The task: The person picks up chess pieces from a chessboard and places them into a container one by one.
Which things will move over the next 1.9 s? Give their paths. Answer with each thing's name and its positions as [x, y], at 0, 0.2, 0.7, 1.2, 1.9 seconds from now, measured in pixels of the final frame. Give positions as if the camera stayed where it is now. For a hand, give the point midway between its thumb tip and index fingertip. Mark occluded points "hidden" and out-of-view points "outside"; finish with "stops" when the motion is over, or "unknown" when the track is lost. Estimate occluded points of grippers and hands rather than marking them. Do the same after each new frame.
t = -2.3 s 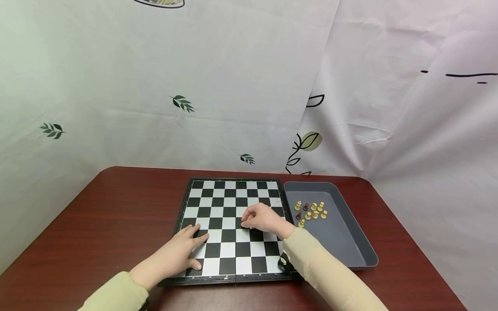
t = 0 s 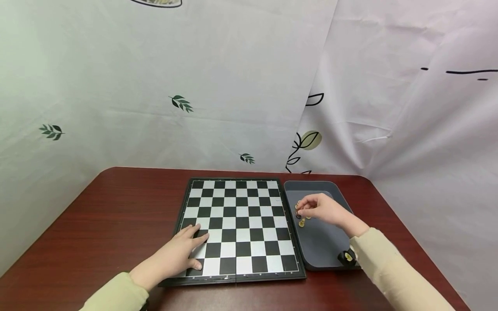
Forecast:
dark brown chess piece: [298, 213] [301, 214] [308, 219] [310, 225] [310, 225]
right hand: [295, 215] [300, 217] [307, 223] [310, 228] [310, 228]

